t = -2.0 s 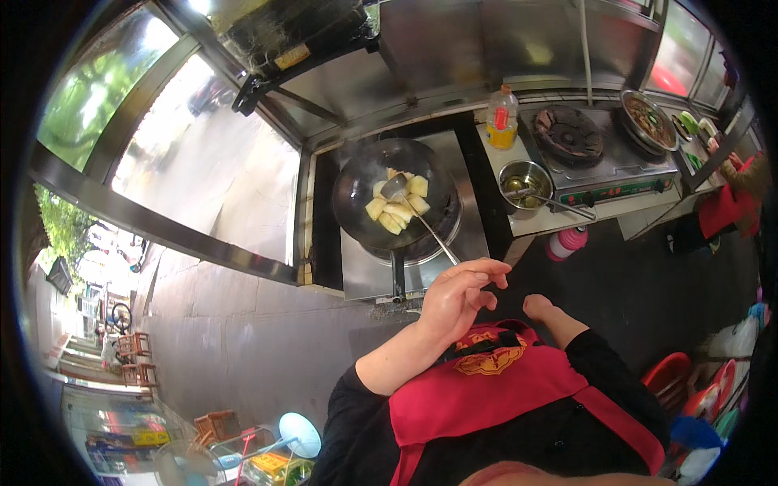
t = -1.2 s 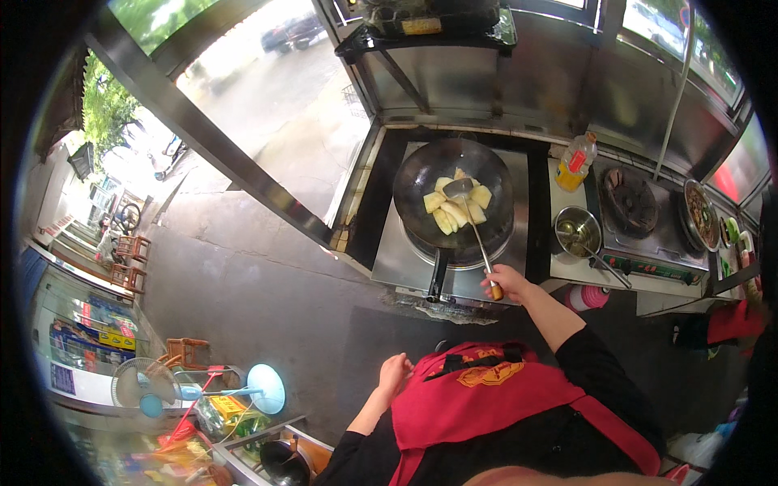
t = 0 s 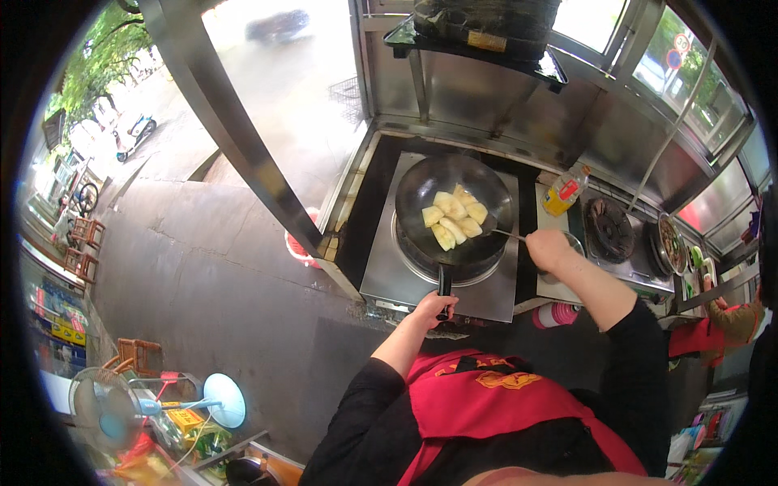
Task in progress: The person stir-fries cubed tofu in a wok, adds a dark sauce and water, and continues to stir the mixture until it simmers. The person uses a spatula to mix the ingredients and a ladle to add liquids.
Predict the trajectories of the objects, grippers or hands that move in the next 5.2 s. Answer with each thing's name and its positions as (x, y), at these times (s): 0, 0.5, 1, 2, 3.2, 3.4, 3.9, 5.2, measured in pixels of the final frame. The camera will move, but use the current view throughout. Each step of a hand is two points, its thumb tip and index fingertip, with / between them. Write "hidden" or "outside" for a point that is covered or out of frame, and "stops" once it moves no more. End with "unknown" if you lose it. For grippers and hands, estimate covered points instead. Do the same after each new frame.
long metal spatula: (501, 233) (519, 238) (500, 213) (490, 229) (507, 211) (527, 211) (490, 233) (512, 213)
right hand: (539, 249)/(539, 249) (547, 251)/(547, 249) (537, 220)/(537, 221) (489, 248)/(485, 237) (525, 232)/(522, 225) (564, 221)/(562, 219) (490, 257)/(488, 242) (550, 216)/(546, 212)

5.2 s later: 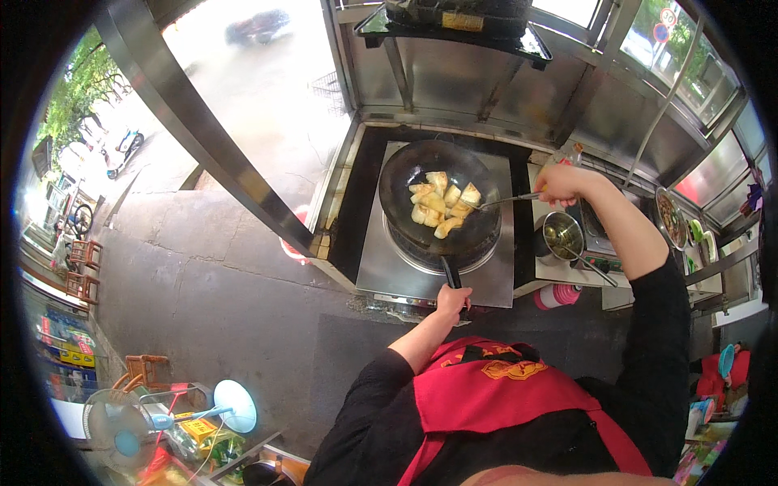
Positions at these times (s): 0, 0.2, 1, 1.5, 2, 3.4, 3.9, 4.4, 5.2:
long metal spatula: (501, 202) (487, 199) (461, 182) (455, 190) (483, 178) (479, 177) (460, 170) (454, 176) (445, 176)
left hand: (469, 287)/(462, 289) (480, 286)/(474, 289) (495, 285)/(489, 286) (496, 288)/(489, 289) (492, 285)/(485, 286) (477, 290)/(470, 291) stops
right hand: (544, 199)/(539, 194) (519, 184)/(522, 188) (477, 161)/(479, 160) (450, 170)/(448, 170) (520, 180)/(522, 180) (524, 168)/(517, 162) (500, 144)/(496, 145) (476, 156)/(475, 156) (485, 148)/(487, 148)

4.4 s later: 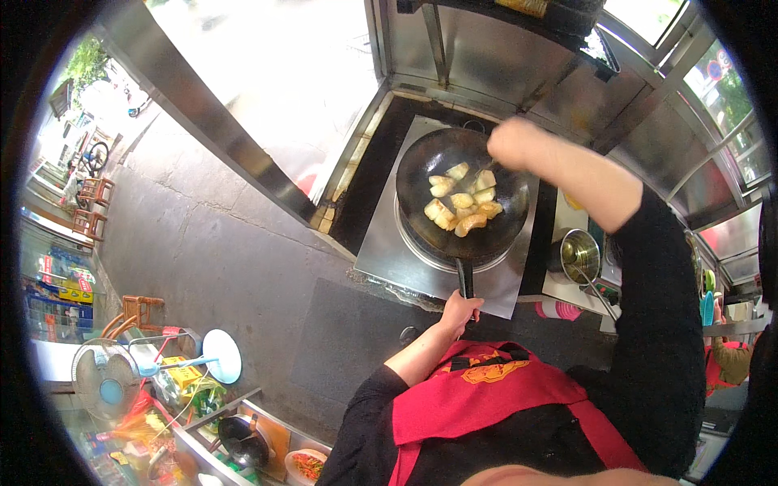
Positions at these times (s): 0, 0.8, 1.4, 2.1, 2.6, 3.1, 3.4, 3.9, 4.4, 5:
long metal spatula: (484, 174) (473, 174) (455, 164) (488, 169) (491, 200) (483, 186) (485, 189) (510, 212) (502, 207) (484, 196)
right hand: (513, 158)/(513, 157) (526, 154)/(528, 153) (492, 138)/(495, 137) (522, 154)/(522, 153) (550, 187)/(538, 177) (526, 168)/(517, 164) (543, 177)/(541, 180) (565, 213)/(569, 206) (554, 181)/(556, 182) (525, 156)/(525, 156)

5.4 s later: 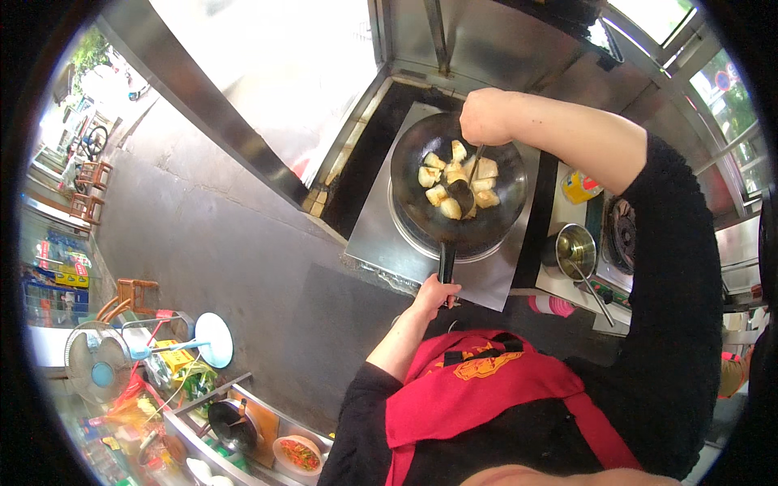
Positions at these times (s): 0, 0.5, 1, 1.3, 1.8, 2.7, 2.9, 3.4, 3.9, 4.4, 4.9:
long metal spatula: (469, 179) (491, 188) (523, 188) (503, 174) (483, 166) (484, 178) (525, 221) (503, 187) (486, 230) (477, 218) (533, 214)
left hand: (459, 285)/(451, 284) (457, 282)/(451, 282) (467, 283)/(461, 287) (473, 284)/(468, 287) (476, 287)/(468, 287) (470, 287)/(465, 286) (467, 287)/(461, 288) (456, 286)/(451, 288) stops
right hand: (492, 133)/(491, 134) (533, 175)/(524, 165) (582, 200)/(583, 199) (549, 169)/(547, 167) (524, 149)/(519, 147) (531, 201)/(535, 201) (583, 233)/(587, 233) (544, 209)/(544, 210) (536, 265)/(536, 254) (504, 253)/(506, 242) (567, 245)/(562, 237)

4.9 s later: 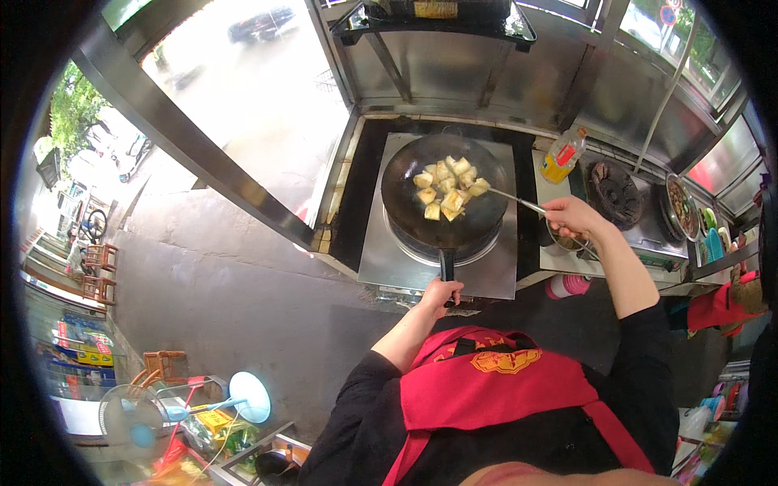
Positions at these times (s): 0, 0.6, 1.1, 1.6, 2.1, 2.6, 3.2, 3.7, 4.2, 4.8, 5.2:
long metal spatula: (511, 198) (473, 184) (509, 208) (464, 205) (483, 214) (476, 190) (494, 234) (479, 223) (490, 205) (469, 251) (331, 400)
left hand: (461, 284)/(457, 287) (446, 288)/(440, 286) (453, 283)/(448, 284) (448, 284)/(444, 285) (449, 282)/(448, 281) (441, 279)/(441, 279) (441, 279)/(439, 280) (440, 280)/(438, 281) (415, 280)/(415, 280) (413, 428)/(411, 429) (372, 449)/(366, 447)
right hand: (548, 215)/(543, 211) (521, 206)/(511, 191) (565, 209)/(560, 204) (490, 231)/(487, 226) (507, 247)/(503, 247) (510, 224)/(504, 227) (540, 268)/(531, 279) (518, 250)/(510, 261) (522, 251)/(517, 259) (487, 287)/(484, 285) (408, 399)/(403, 394)

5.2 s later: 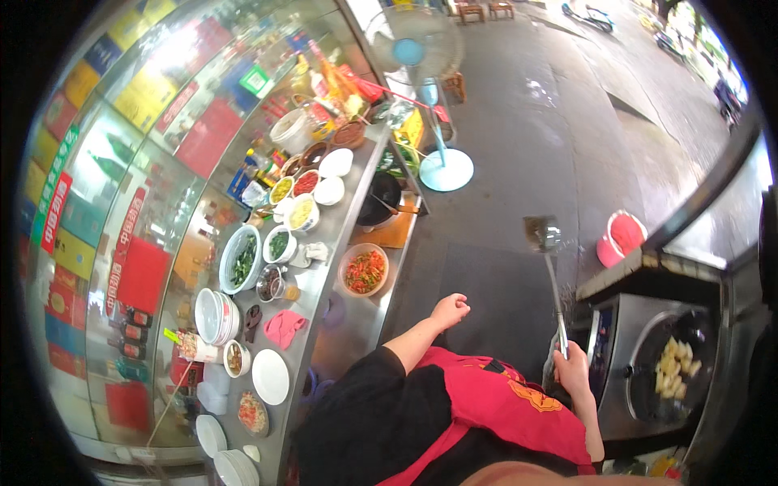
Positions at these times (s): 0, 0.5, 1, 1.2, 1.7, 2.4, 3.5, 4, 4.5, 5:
long metal spatula: (552, 275) (339, 149) (317, 134) (323, 135) (327, 136) (323, 140) (620, 252) (673, 400) (666, 409) (637, 294)
left hand: (466, 306)/(463, 298) (351, 235)/(339, 224) (351, 237)/(340, 226) (354, 243)/(343, 229) (352, 242)/(342, 228) (351, 240)/(341, 227) (418, 252)/(423, 229) (516, 299)/(531, 284) (510, 307)/(523, 294) (475, 298)/(482, 282)
right hand: (556, 351)/(558, 346) (379, 170)/(388, 167) (348, 132)/(353, 131) (355, 135)/(360, 134) (358, 134)/(366, 136) (355, 145)/(361, 147) (578, 344)/(583, 336) (626, 442)/(639, 438) (634, 430)/(631, 431) (612, 365)/(612, 359)

